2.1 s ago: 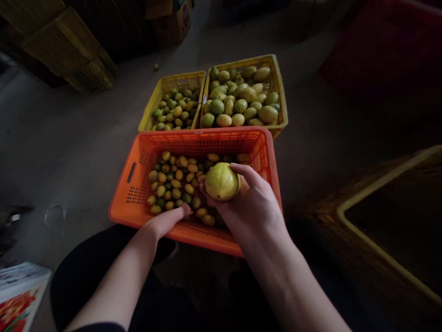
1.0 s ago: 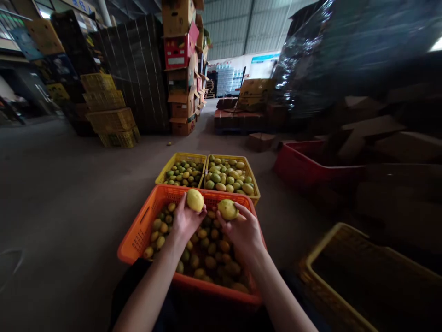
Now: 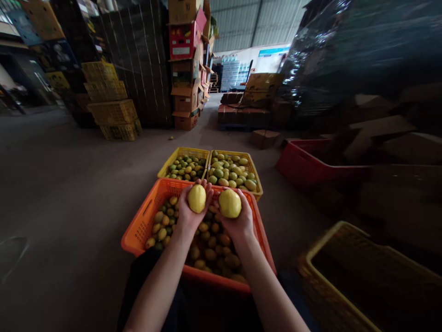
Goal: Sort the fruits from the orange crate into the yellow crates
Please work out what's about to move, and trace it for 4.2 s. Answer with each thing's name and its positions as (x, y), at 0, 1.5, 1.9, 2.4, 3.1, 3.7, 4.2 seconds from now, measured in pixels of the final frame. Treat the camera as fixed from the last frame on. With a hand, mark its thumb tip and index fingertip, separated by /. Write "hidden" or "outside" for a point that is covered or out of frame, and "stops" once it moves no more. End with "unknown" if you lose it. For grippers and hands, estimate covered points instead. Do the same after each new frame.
large yellow-green lemon: (230, 204) (226, 208) (225, 206) (230, 206) (229, 205) (217, 199) (208, 194)
pale yellow lemon: (197, 198) (206, 204) (203, 198) (213, 203) (200, 199) (199, 202) (198, 204)
left hand: (192, 186)/(196, 181) (202, 191)/(206, 183) (195, 192)/(203, 186) (215, 193)/(213, 200) (194, 190)/(202, 184) unknown
right hand: (235, 190)/(229, 189) (233, 195)/(231, 191) (231, 198)/(228, 191) (237, 196)/(233, 193) (236, 194)/(230, 190) (211, 196)/(211, 190) (193, 213)/(199, 192)

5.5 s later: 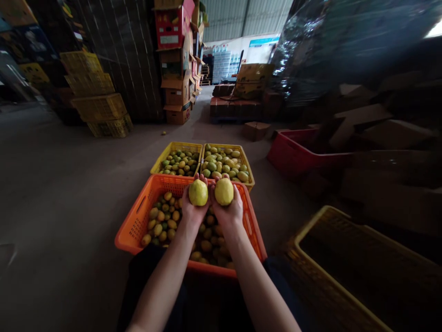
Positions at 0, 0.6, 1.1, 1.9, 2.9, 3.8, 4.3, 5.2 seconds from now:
large yellow-green lemon: (198, 193) (199, 192) (194, 191) (191, 201) (184, 195) (176, 187) (180, 186) (184, 188)
pale yellow lemon: (224, 192) (220, 194) (220, 191) (221, 202) (214, 192) (218, 193) (208, 194) (209, 190)
left hand: (192, 185)/(197, 176) (189, 188)/(197, 183) (188, 182)/(194, 176) (189, 182)/(188, 190) (178, 189)/(180, 182) (170, 182)/(183, 176) (173, 183)/(184, 180) (177, 183)/(189, 182)
right hand: (231, 183)/(228, 178) (225, 191)/(223, 185) (226, 182)/(222, 181) (221, 186)/(219, 191) (219, 185)/(215, 180) (221, 186)/(214, 182) (214, 190)/(210, 187) (216, 184)/(208, 185)

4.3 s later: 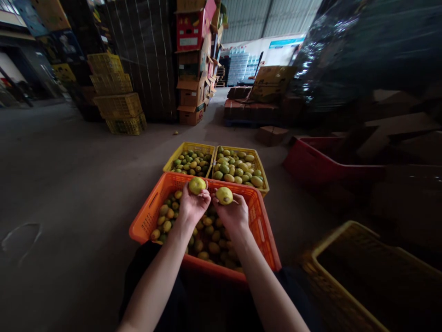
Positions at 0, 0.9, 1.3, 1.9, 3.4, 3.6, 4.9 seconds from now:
large yellow-green lemon: (197, 185) (200, 187) (199, 187) (195, 188) (221, 199) (223, 201) (226, 209)
pale yellow lemon: (224, 196) (225, 191) (227, 193) (234, 194) (199, 197) (202, 200) (204, 207)
left hand: (190, 181)/(201, 180) (193, 182)/(206, 182) (193, 182)/(203, 182) (188, 181)/(199, 180) (191, 183)/(201, 187) (194, 184)/(206, 189) (195, 184)/(205, 186)
right hand: (231, 192)/(226, 189) (232, 186)/(225, 187) (235, 189)/(226, 189) (239, 185)/(233, 188) (217, 195)/(219, 189) (234, 188)/(223, 192) (231, 191)/(216, 199)

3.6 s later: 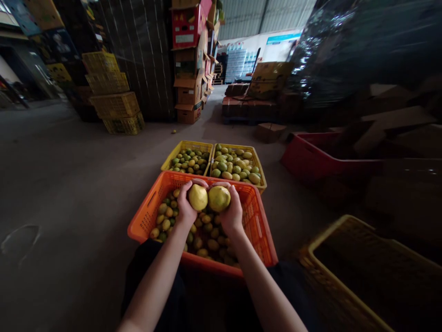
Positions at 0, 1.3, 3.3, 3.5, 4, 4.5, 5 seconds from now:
large yellow-green lemon: (219, 198) (221, 206) (222, 195) (227, 197) (235, 199) (234, 198) (232, 191)
pale yellow lemon: (198, 197) (199, 205) (200, 186) (203, 189) (210, 192) (210, 192) (208, 186)
left hand: (190, 182)/(202, 187) (190, 182)/(200, 184) (195, 181)/(200, 175) (197, 180)/(200, 174) (204, 182)/(210, 175) stops
right hand: (229, 185)/(219, 189) (227, 188)/(212, 196) (226, 184)/(222, 186) (231, 183)/(227, 183) (241, 185)/(242, 184) (240, 187)/(239, 182) (239, 187)/(236, 182)

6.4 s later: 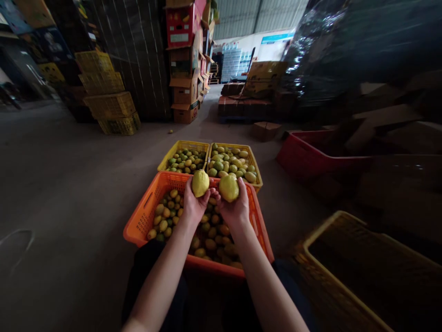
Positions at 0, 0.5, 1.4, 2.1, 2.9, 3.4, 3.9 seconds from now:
large yellow-green lemon: (229, 188) (231, 193) (229, 194) (228, 197) (229, 197) (242, 192) (271, 193)
pale yellow lemon: (200, 184) (202, 186) (199, 195) (200, 197) (201, 197) (207, 215) (199, 204)
left hand: (192, 177)/(205, 176) (196, 176)/(203, 167) (193, 178)/(201, 181) (197, 178)/(202, 183) (198, 179)/(202, 183) (203, 204)/(207, 203) (196, 194)/(197, 193)
right hand: (236, 178)/(227, 180) (240, 177)/(231, 177) (237, 181)/(228, 180) (234, 182)/(227, 183) (235, 183)/(228, 184) (247, 180)/(242, 179) (276, 179)/(269, 178)

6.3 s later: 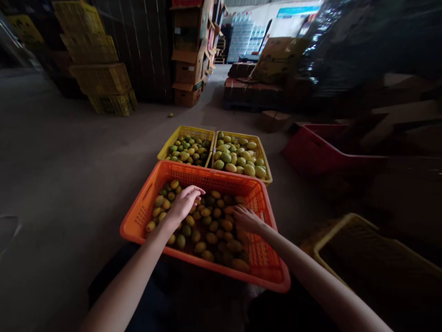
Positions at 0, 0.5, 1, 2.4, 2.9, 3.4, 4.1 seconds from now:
round yellow lemon: hidden hidden hidden (324, 212) (317, 213) (311, 211) (267, 205)
left hand: (199, 191)/(205, 194) (189, 187)/(195, 190) (220, 187)/(227, 190) unknown

